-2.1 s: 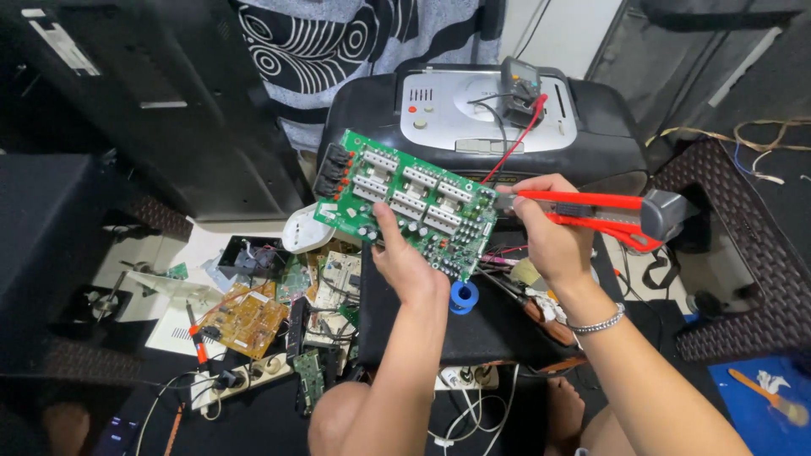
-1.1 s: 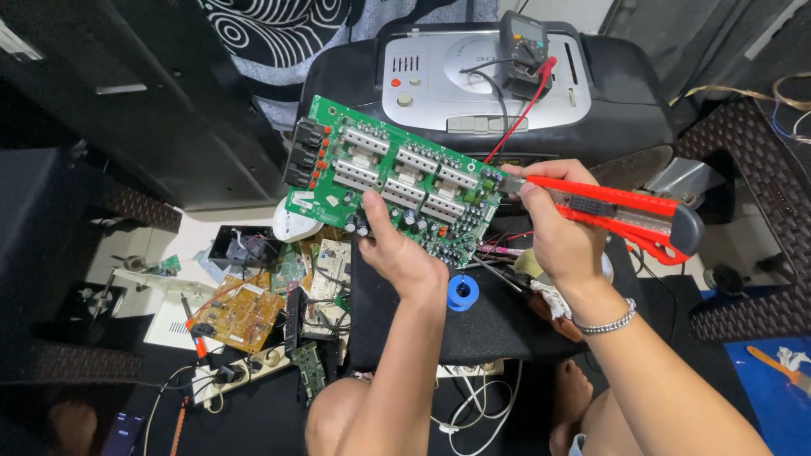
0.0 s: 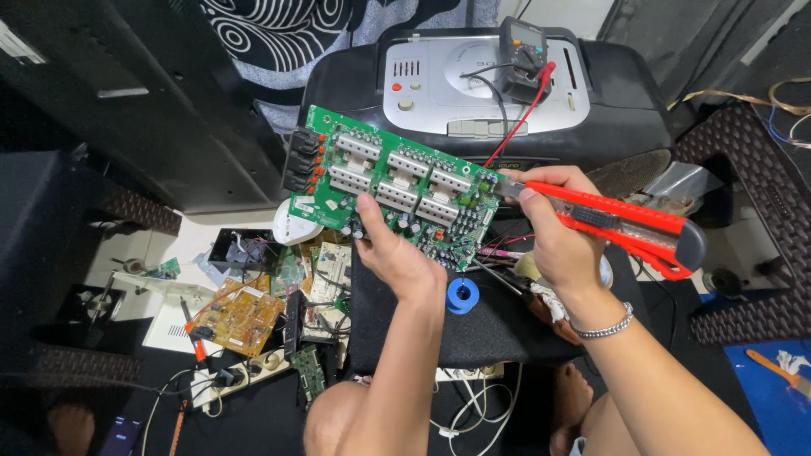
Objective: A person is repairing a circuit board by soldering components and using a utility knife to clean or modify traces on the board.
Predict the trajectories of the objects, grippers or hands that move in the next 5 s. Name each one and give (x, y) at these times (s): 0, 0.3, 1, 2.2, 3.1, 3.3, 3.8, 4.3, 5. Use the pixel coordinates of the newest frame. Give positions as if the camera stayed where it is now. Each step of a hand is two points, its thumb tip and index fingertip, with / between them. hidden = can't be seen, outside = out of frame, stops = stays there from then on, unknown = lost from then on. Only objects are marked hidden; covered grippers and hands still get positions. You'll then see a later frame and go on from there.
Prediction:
red utility knife: (606, 220) (595, 228) (602, 222) (588, 230) (584, 233) (584, 236) (581, 237) (582, 237) (590, 232)
left hand: (370, 184)/(362, 207) (372, 185)/(364, 206) (378, 183)/(361, 194) (381, 182)/(370, 193) (380, 181)/(368, 198) (367, 202)/(380, 200) stops

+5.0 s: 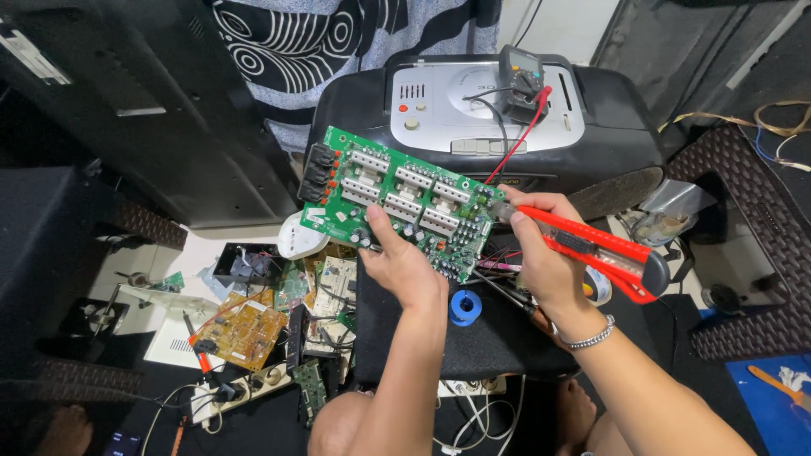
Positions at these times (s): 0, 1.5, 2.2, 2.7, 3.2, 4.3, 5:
red utility knife: (584, 243) (565, 257) stops
left hand: (369, 215)/(381, 214) (372, 218)/(384, 220) (371, 219)/(383, 220) (372, 220)/(384, 220) (382, 204)/(368, 215) (375, 222)/(387, 223) (386, 207)/(369, 220)

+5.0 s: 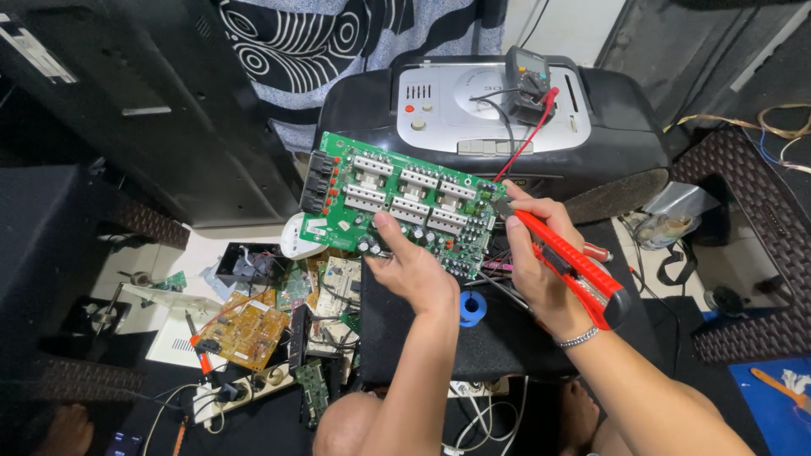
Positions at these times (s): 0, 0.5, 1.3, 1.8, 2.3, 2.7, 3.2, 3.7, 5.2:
green circuit board: (400, 204) (400, 205) (400, 206) (398, 206) (353, 203) (359, 207) (367, 209) stops
red utility knife: hidden hidden hidden hidden (535, 223) (475, 291) stops
pink and white toothbrush: (501, 267) (501, 267) (501, 267) (501, 267) (501, 267) (501, 267) (497, 265) (494, 263) (514, 243)
left hand: (389, 207)/(372, 220) (390, 209)/(371, 222) (389, 209)/(372, 222) (384, 208)/(367, 222) (325, 220)/(332, 222) (329, 222)/(341, 225) (337, 221)/(347, 220) stops
right hand: (513, 215)/(514, 206) (509, 216)/(510, 207) (511, 216)/(512, 206) (511, 216)/(512, 207) (516, 250)/(517, 239) (531, 247)/(527, 242) (505, 274)/(509, 267) (506, 260)/(511, 256) (545, 237)/(546, 244)

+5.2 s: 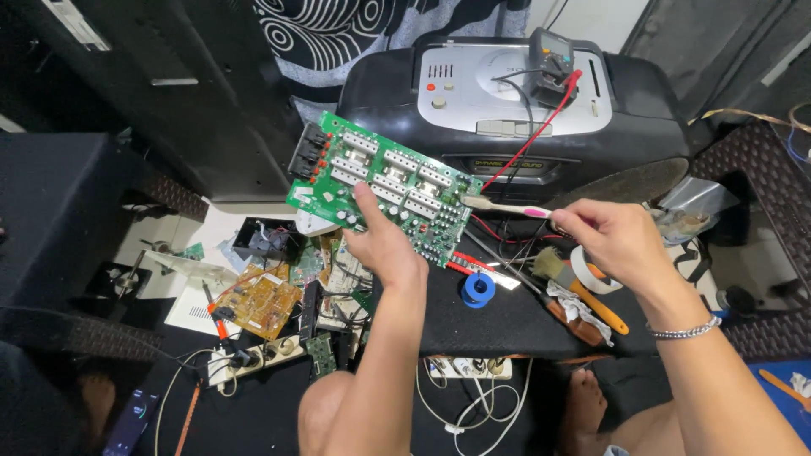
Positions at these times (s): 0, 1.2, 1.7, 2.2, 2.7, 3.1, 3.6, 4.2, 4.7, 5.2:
green circuit board: (385, 186) (387, 186) (385, 184) (387, 187) (384, 186) (385, 188) (393, 189) (400, 189) stops
red utility knife: (471, 265) (471, 265) (471, 265) (471, 265) (470, 268) (482, 257) (539, 225) (527, 228) (546, 232) (562, 231)
pink and white toothbrush: (532, 212) (564, 206) (561, 228) (519, 250) (511, 252) stops
left hand: (357, 193)/(362, 192) (361, 192)/(364, 189) (358, 191)/(361, 193) (359, 191)/(365, 195) (356, 192)/(361, 188) (356, 193)/(358, 189) (364, 195)/(362, 185) (375, 195)/(377, 190) stops
right hand: (562, 218)/(562, 225) (581, 212)/(584, 218) (567, 232)/(560, 232) (535, 253)/(528, 247) (504, 281)/(501, 273) (506, 237)/(508, 238) (576, 208)/(567, 194) (503, 221)/(506, 209) stops

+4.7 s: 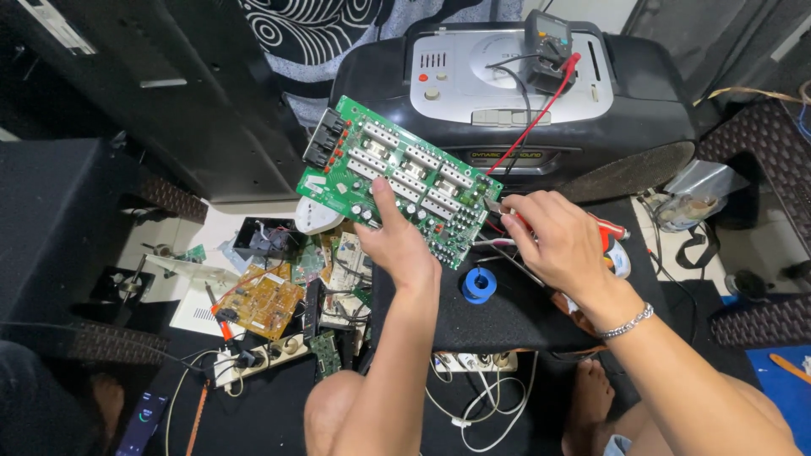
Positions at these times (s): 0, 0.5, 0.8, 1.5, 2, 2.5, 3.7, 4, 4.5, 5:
red utility knife: (547, 228) (556, 224) (555, 226) (568, 208) stops
left hand: (374, 189)/(376, 181) (376, 189)/(373, 181) (385, 167)/(365, 181) (392, 165)/(367, 175) (398, 166)/(371, 177) (394, 164)/(370, 175) (392, 164)/(369, 177) (394, 166)/(372, 178) (384, 187)/(384, 179) (384, 187)/(382, 180)
right hand: (504, 215)/(503, 204) (507, 214)/(506, 205) (506, 216)/(505, 205) (514, 219)/(504, 212) stops

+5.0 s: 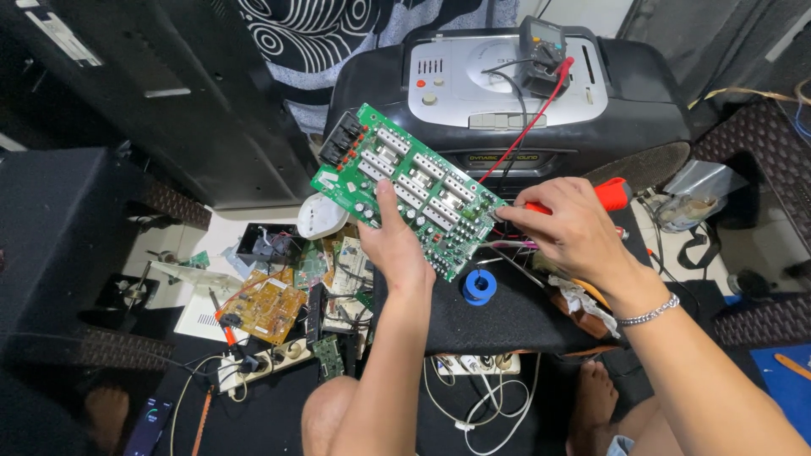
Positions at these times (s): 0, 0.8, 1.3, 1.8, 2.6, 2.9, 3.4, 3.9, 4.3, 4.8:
red utility knife: (564, 204) (561, 228) (557, 237) (557, 236) (548, 226) stops
left hand: (380, 190)/(380, 183) (376, 190)/(373, 182) (385, 168)/(362, 185) (389, 169)/(369, 179) (382, 170)/(363, 183) (383, 170)/(363, 185) (386, 172)/(368, 182) (390, 178)/(371, 187) (388, 175)/(369, 185) (374, 194)/(372, 185)
right hand: (516, 220)/(502, 212) (505, 226)/(495, 215) (503, 227)/(493, 216) (509, 214)/(507, 205) (525, 212)/(522, 203) (516, 217)/(512, 209) stops

